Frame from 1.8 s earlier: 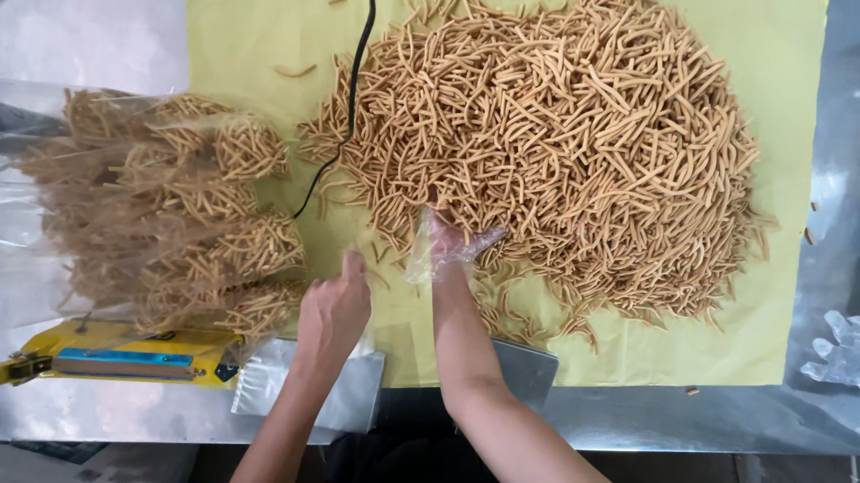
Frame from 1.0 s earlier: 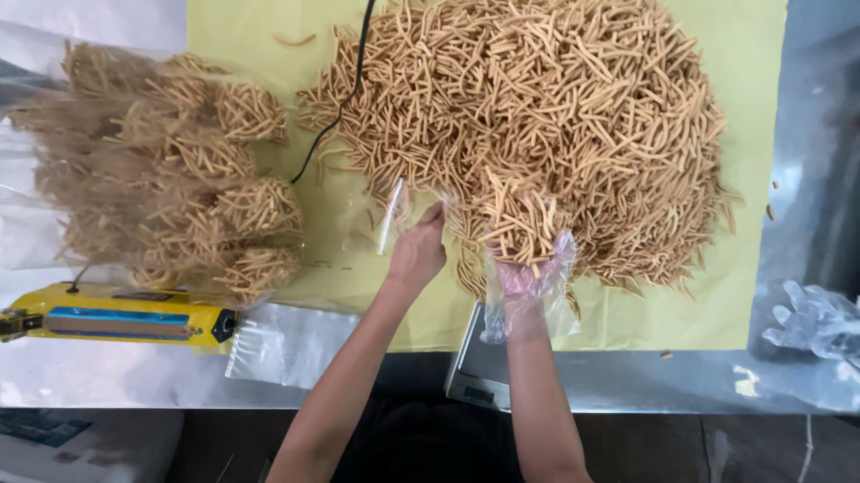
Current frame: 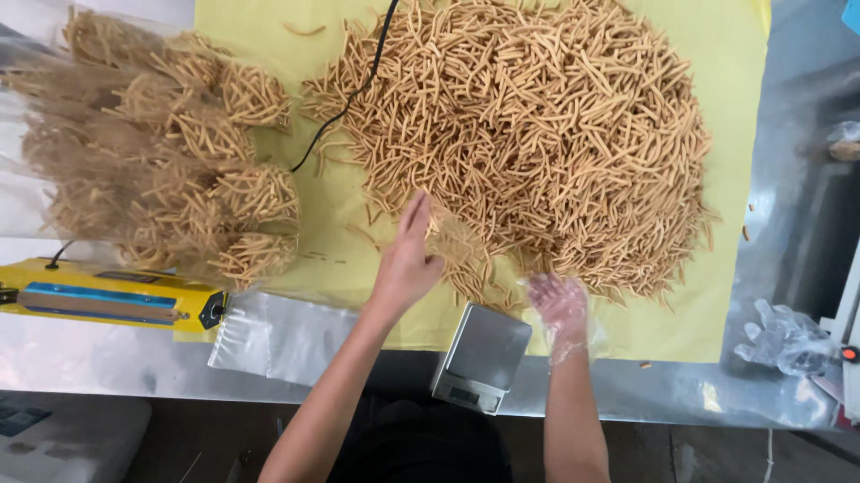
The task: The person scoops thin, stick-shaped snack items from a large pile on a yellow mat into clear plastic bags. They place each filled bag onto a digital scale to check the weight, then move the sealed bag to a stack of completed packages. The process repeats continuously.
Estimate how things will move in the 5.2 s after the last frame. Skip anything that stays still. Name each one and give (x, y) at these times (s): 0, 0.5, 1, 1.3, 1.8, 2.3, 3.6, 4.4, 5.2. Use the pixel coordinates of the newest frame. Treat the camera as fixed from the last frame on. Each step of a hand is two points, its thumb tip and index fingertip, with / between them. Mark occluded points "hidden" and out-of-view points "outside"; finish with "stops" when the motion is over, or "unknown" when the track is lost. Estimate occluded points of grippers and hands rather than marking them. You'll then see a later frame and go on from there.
clear plastic snack bag: (451, 236) (462, 233) (468, 232) (462, 236) (458, 232) (454, 270) (432, 347) (540, 403) (535, 390)
handful of snack sticks: hidden (512, 208) (520, 207) (544, 212) (478, 231) hidden hidden hidden hidden
left hand: (436, 252)/(424, 183) (438, 255)/(442, 200) (442, 256)/(462, 190) (443, 250)/(466, 191) (444, 250)/(450, 194) (430, 297)/(425, 236) (413, 360)/(425, 322) (520, 433)/(548, 394) (518, 422)/(543, 400)
right hand: (569, 267)/(546, 261) (540, 207)/(524, 193) (546, 203)/(529, 185) (565, 215)/(549, 192) (482, 239)/(501, 202) (510, 264)/(526, 222) (555, 371)/(565, 355) (569, 308)/(576, 303) (535, 294)/(542, 268)

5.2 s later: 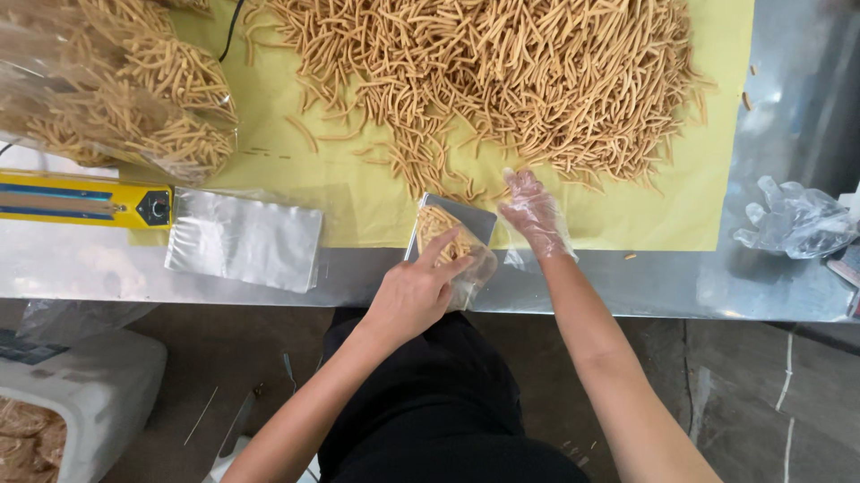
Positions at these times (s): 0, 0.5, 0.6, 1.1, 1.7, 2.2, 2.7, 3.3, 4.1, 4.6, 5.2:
clear plastic snack bag: (451, 246) (447, 257) (447, 257) (455, 239) (459, 258) (449, 235) (380, 234) (192, 121) (207, 126) stops
left hand: (440, 288)/(465, 260) (404, 273)/(419, 244) (404, 274)/(420, 245) (467, 287)/(481, 257) (447, 271)/(462, 241) (499, 268)/(502, 262) (346, 238)/(384, 210) (123, 110)/(125, 56) (320, 284)/(305, 269) (328, 277)/(323, 270) (360, 281)/(359, 276)
right hand: (503, 202)/(511, 174) (537, 212)/(538, 206) (544, 207)/(545, 204) (557, 244)/(569, 234) (533, 232)/(542, 229) (565, 207)/(583, 187) (539, 236)/(551, 224) (437, 192)/(448, 175) (306, 101)/(294, 111) (349, 107)/(327, 71) outside

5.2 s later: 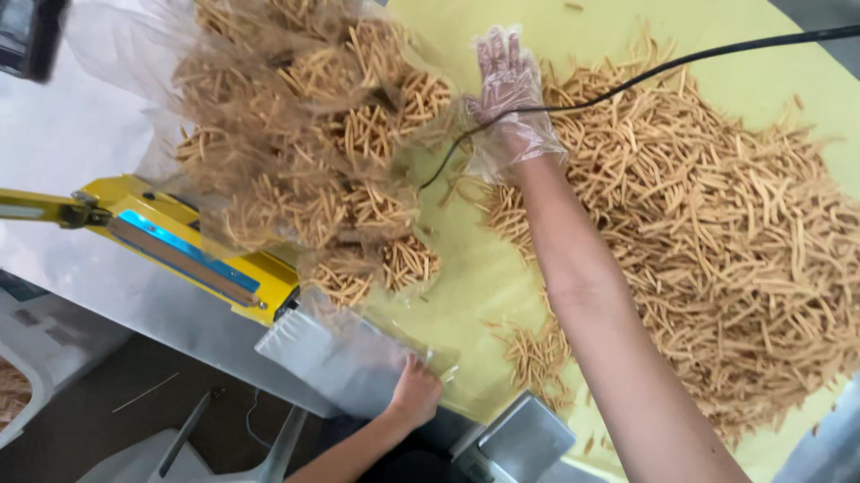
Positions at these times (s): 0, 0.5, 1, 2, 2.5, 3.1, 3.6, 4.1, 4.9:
clear plastic snack bag: (403, 349) (391, 368) (410, 394) (398, 359) (421, 342) (423, 329) (406, 347) (414, 364) (535, 343)
left hand: (428, 396)/(427, 386) (407, 390)/(400, 387) (397, 418)/(401, 408) (415, 413)/(425, 403) (410, 406)/(429, 372) (417, 397)/(441, 370) (408, 415)/(427, 383) (399, 418)/(423, 391) (507, 400)/(538, 353)
right hand: (468, 99)/(485, 40) (458, 180)/(459, 144) (508, 228)/(494, 212) (523, 165)/(531, 140) (544, 44)/(571, 2) (470, 215)/(478, 166) (541, 279)/(527, 247) (596, 332)/(617, 297) (570, 262)/(546, 220)

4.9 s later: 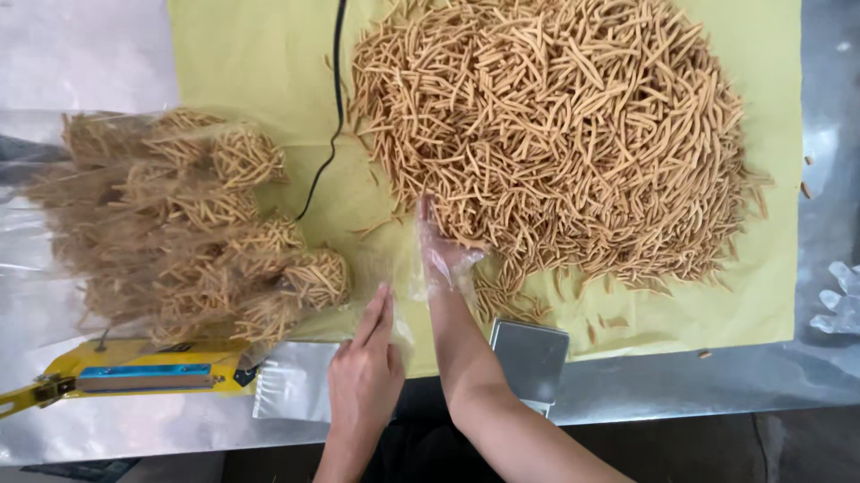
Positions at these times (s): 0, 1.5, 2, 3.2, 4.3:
clear plastic snack bag: (380, 284) (477, 262) (450, 266) (462, 251) (445, 250)
handful of snack sticks: (460, 220) (510, 230) (459, 260) hidden hidden
left hand: (383, 344)/(386, 290) (470, 278)/(450, 217) (459, 283)/(420, 224) (446, 282)/(445, 222) (442, 272)/(427, 214)
right hand: (461, 199)/(423, 177) (544, 236)/(528, 208) (519, 259)/(513, 205) (532, 215)/(506, 203) (487, 259)/(494, 215)

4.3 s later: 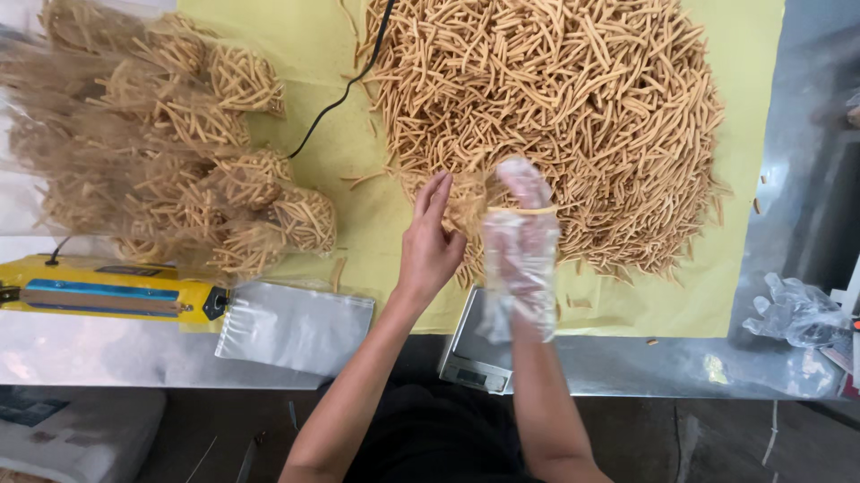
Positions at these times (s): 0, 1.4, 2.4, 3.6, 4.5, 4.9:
clear plastic snack bag: (461, 211) (418, 234) (454, 318) (528, 366) (536, 369) (537, 369)
left hand: (455, 232)/(448, 172) (417, 272)/(423, 217) (468, 363)/(488, 321) (538, 421)/(556, 395) (557, 418)/(581, 382) (548, 411)/(569, 383)
right hand: (504, 221)/(515, 180) (496, 239)/(511, 216) (592, 360)/(602, 350) (570, 299)/(572, 292) (585, 299)/(587, 292) (558, 295)/(559, 291)

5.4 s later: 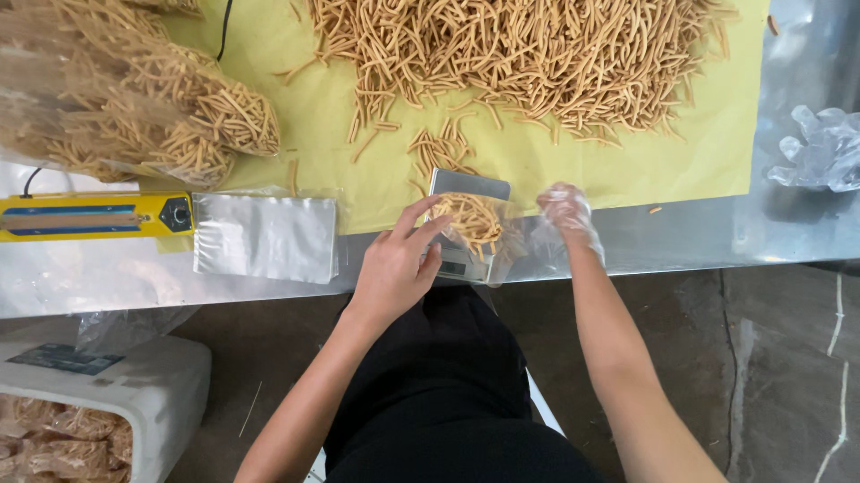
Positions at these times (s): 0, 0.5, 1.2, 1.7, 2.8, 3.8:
clear plastic snack bag: (474, 228) (471, 228) (471, 228) (471, 228) (471, 228) (493, 239)
left hand: (436, 250)/(448, 220) (420, 248)/(433, 219) (387, 255)/(396, 226) (348, 275)/(347, 247) (379, 278)/(374, 249) (485, 252)/(501, 228)
right hand: (544, 196)/(542, 199) (529, 253)/(534, 249) (556, 242)/(560, 234) (491, 144)/(492, 142) (506, 126)/(517, 123) (597, 203)/(610, 194)

